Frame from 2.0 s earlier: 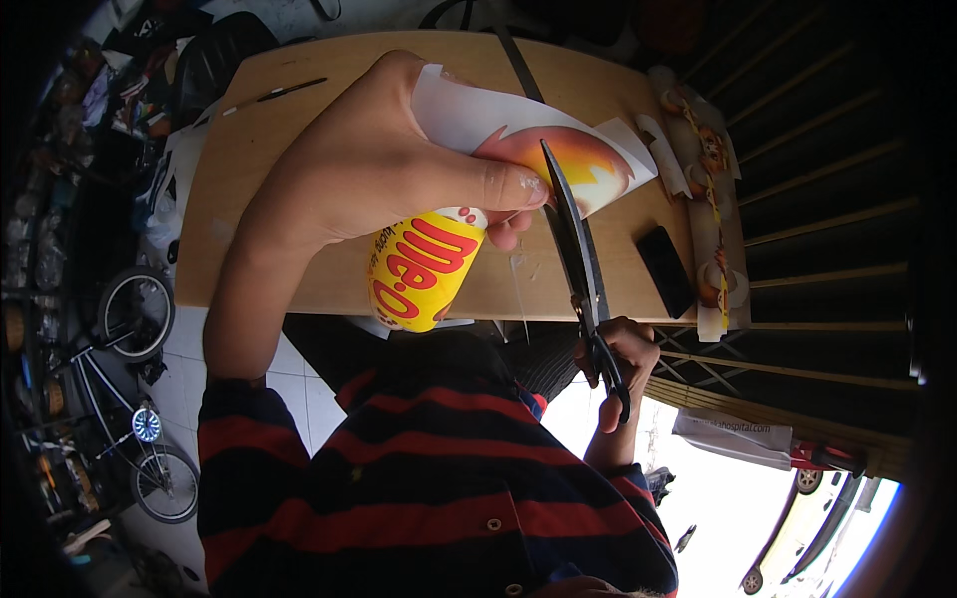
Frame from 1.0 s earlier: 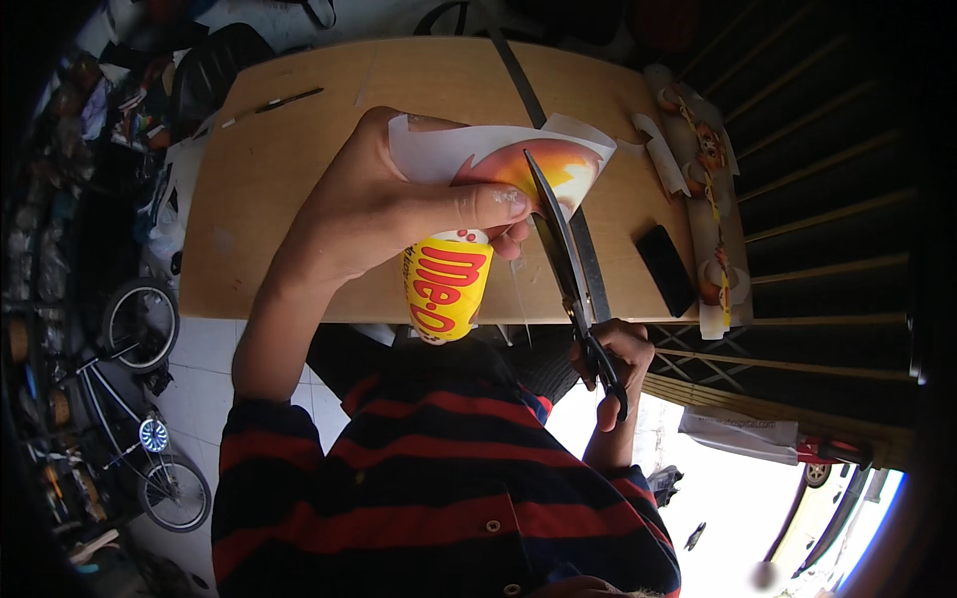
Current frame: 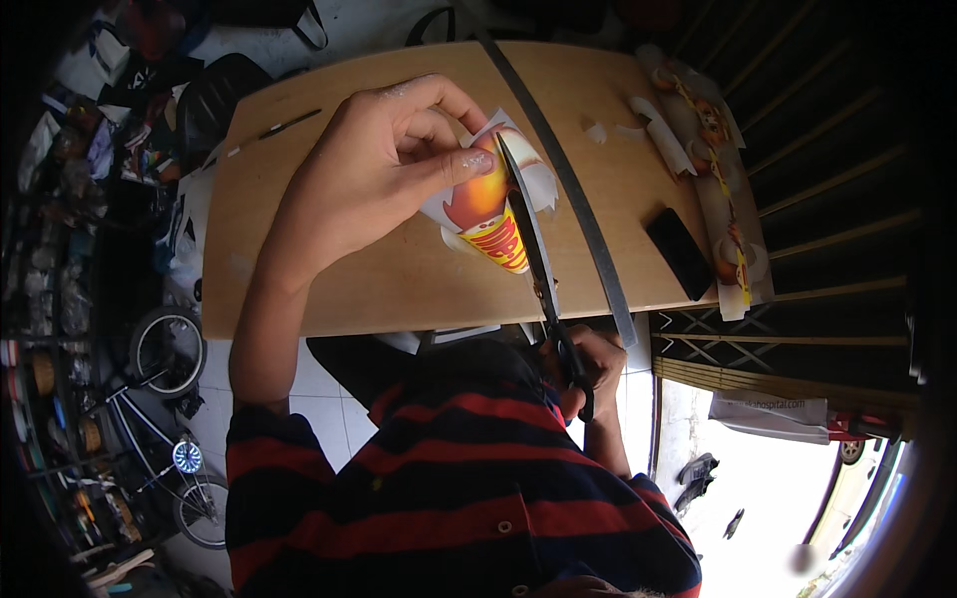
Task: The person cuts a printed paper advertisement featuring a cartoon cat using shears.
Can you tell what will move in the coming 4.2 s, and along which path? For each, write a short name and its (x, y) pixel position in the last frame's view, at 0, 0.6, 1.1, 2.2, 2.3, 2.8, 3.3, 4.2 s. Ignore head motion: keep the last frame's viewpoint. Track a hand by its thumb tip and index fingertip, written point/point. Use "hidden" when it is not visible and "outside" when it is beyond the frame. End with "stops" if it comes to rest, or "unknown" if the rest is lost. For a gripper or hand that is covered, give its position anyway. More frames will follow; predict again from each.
black metal shears: (543, 289) (541, 290) (551, 296) (554, 308) (551, 309) (547, 311) (549, 311) (544, 304)
printed Me-O paper advertisement: (489, 197) (497, 206) (511, 204) (490, 181) (489, 182) (487, 175) (488, 175) (488, 193)
left hand: (487, 161)/(476, 137) (484, 175)/(466, 185) (501, 193)/(477, 191) (457, 183)/(448, 174) (460, 182)/(448, 174) (461, 179)/(449, 172) (461, 178)/(449, 172) (466, 183)/(462, 175)
right hand: (562, 423)/(552, 351) (573, 431)/(546, 360) (578, 433)/(549, 361) (613, 436)/(559, 384) (599, 443)/(560, 380) (597, 448)/(562, 389) (605, 449)/(565, 391) (589, 437)/(558, 378)

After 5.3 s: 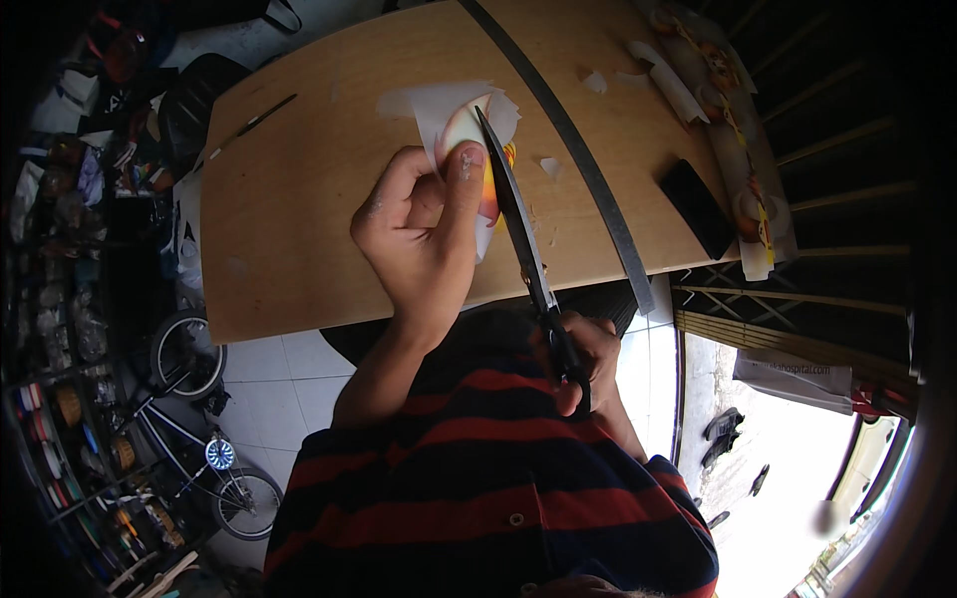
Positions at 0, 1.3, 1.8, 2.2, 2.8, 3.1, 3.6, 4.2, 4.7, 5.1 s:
black metal shears: (535, 275) (541, 275) (543, 277) (552, 279) (556, 280) (559, 278) (553, 274) (565, 276) stops
printed Me-O paper advertisement: (476, 149) (493, 161) (500, 166) (515, 175) (518, 175) (525, 176) (516, 177) (523, 177) stops
left hand: (471, 153)/(465, 162) (490, 155)/(478, 170) (491, 162)/(479, 168) (507, 180)/(494, 185) (512, 191)/(506, 186) (519, 199)/(517, 191) (506, 155)/(504, 162) (517, 193)/(516, 195) (524, 207)/(518, 207) (527, 214)/(523, 217)
right hand: (563, 418)/(542, 342) (566, 425)/(549, 342) (565, 426)/(548, 345) (582, 433)/(552, 349) (584, 433)/(555, 348) (593, 433)/(557, 349) (582, 430)/(556, 341) (582, 428)/(560, 344) (598, 432)/(562, 346) (603, 435)/(560, 345)

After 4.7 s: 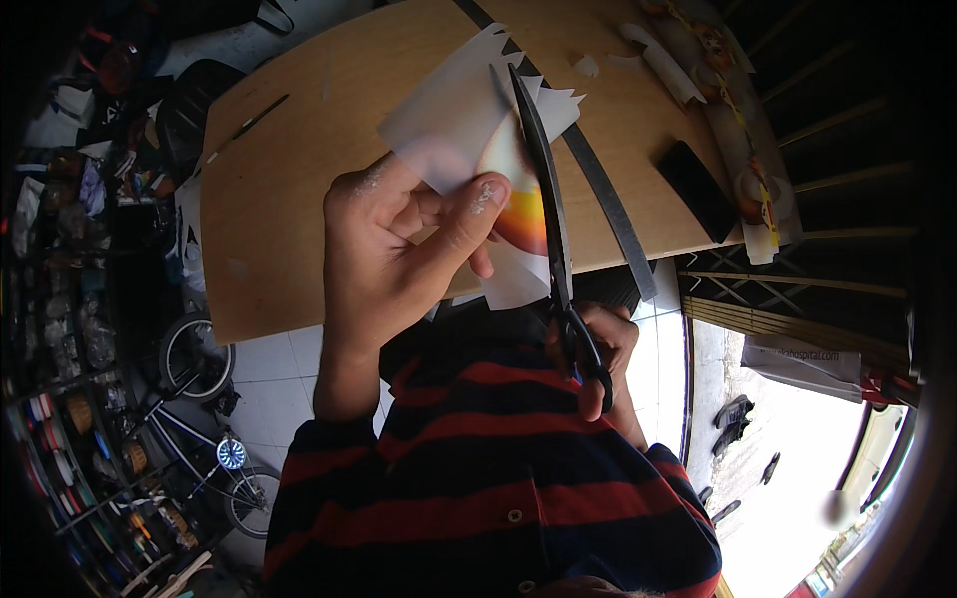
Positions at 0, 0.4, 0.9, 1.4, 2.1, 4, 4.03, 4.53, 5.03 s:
black metal shears: (559, 266) (561, 266) (566, 257) (575, 250) (569, 253) (548, 229) (550, 221) (537, 195) (505, 244)
printed Me-O paper advertisement: (501, 164) (503, 165) (514, 170) (521, 177) (509, 177) (484, 152) (482, 141) (391, 162) (354, 181)
left hand: (499, 191)/(495, 192) (503, 199)/(501, 203) (522, 217)/(523, 214) (533, 229)/(533, 225) (492, 182)/(503, 177) (476, 154)/(483, 155) (472, 147)/(477, 149) (376, 149)/(380, 135) (337, 148)/(351, 130)
right hand: (594, 423)/(558, 335) (600, 426)/(555, 334) (594, 426)/(553, 337) (601, 425)/(557, 338) (596, 429)/(561, 338) (585, 371)/(546, 309) (584, 359)/(545, 304) (570, 276)/(540, 261) (565, 376)/(549, 309)

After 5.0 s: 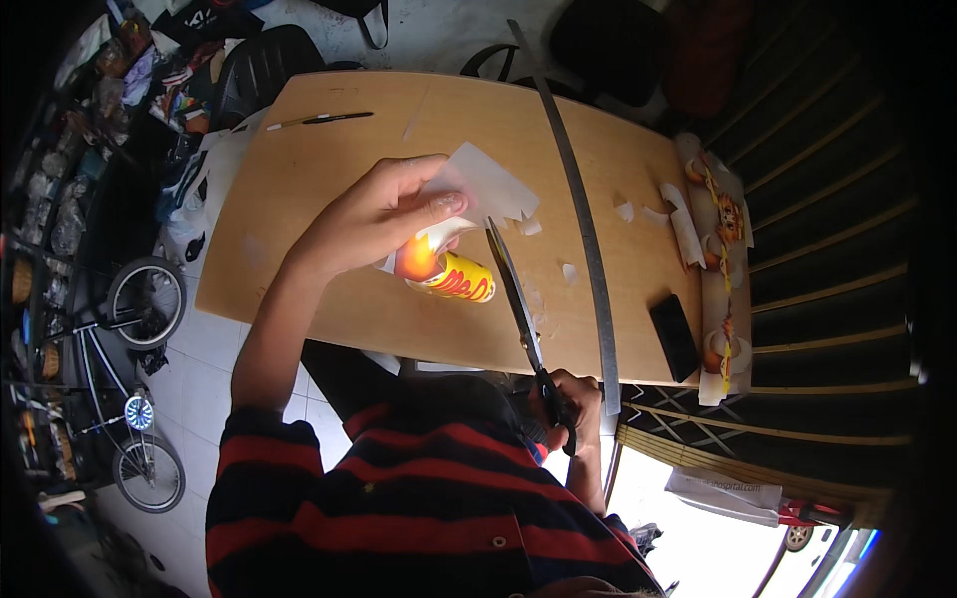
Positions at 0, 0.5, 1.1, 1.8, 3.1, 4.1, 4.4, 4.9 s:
black metal shears: (529, 336) (543, 355) (551, 365) (561, 369) (580, 374) stops
printed Me-O paper advertisement: (456, 239) (471, 264) (485, 286) (498, 257) (495, 280) (499, 274) (505, 272) (506, 278)
left hand: (460, 207)/(469, 196) (482, 243)/(501, 204) (497, 267)/(528, 217) (497, 276)/(540, 201) (554, 285)/(524, 280) (556, 283)/(531, 282) (554, 279)/(529, 279) (566, 294)/(537, 291)
right hand: (553, 451)/(540, 398) (580, 475)/(553, 413) (583, 490)/(554, 426) (591, 497)/(561, 431) (599, 508)/(574, 439) (601, 505)/(572, 434) (590, 506)/(568, 434) (597, 510)/(572, 434)

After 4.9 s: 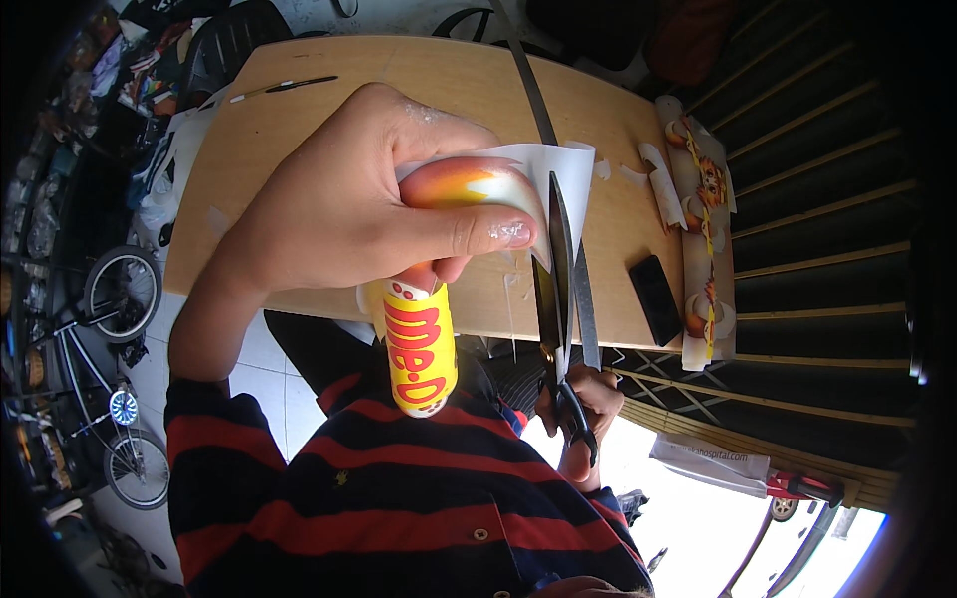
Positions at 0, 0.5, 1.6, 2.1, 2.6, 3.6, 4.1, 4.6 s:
black metal shears: (558, 335) (560, 337) (572, 335) (573, 340) (574, 339) (582, 333) stops
printed Me-O paper advertisement: (461, 221) (463, 227) (442, 286) (422, 288) (420, 289) (424, 287) (423, 283) (429, 288)
left hand: (532, 238)/(498, 236) (536, 252)/(494, 241) (546, 273)/(516, 260) (543, 288)/(499, 269) (550, 289)/(508, 272) (552, 290)/(515, 280) (551, 293)/(516, 279) (542, 296)/(512, 288)
right hand: (580, 483)/(550, 401) (581, 485)/(552, 401) (587, 483)/(559, 397) (584, 462)/(569, 393) (591, 471)/(566, 395) (583, 390)/(579, 388) (603, 461)/(579, 386) (607, 462)/(578, 382)

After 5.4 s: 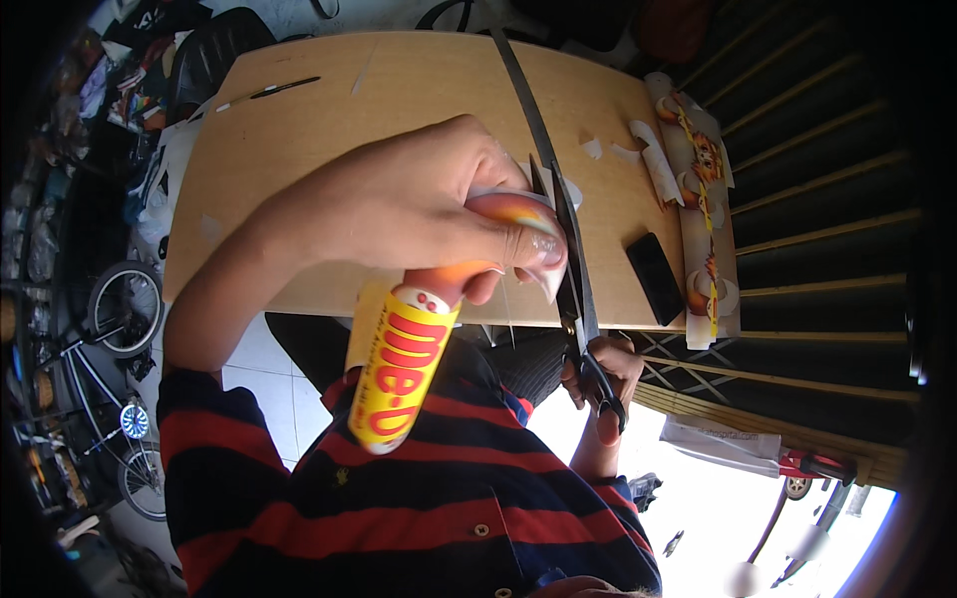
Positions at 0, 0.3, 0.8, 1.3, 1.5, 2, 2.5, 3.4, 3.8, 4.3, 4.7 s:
black metal shears: (576, 314) (558, 321) (548, 321) (538, 321) (536, 331) (540, 335) (533, 333) (526, 309) (515, 215) (545, 204) (534, 217)
printed Me-O paper advertisement: (434, 287) (535, 273) (531, 282) (515, 276) (514, 289) (523, 306) (519, 301) (382, 282) (412, 303) (434, 267) (426, 204)
left hand: (550, 268)/(515, 268) (540, 224)/(519, 228) (510, 253)/(488, 274) (503, 239)/(493, 234) (504, 247)/(491, 246) (520, 267)/(499, 278) (517, 259)/(506, 259) (440, 269)/(437, 248) (451, 303)/(461, 290) (411, 318)/(437, 319) (455, 265)/(453, 246)
right hand: (615, 444)/(568, 369) (582, 460)/(545, 374) (576, 464)/(530, 381) (569, 464)/(537, 380) (572, 482)/(534, 388) (578, 472)/(539, 390) (549, 472)/(527, 387) (553, 427)/(526, 368) (463, 317)/(480, 293) (454, 281)/(474, 268) (461, 289)/(477, 288)

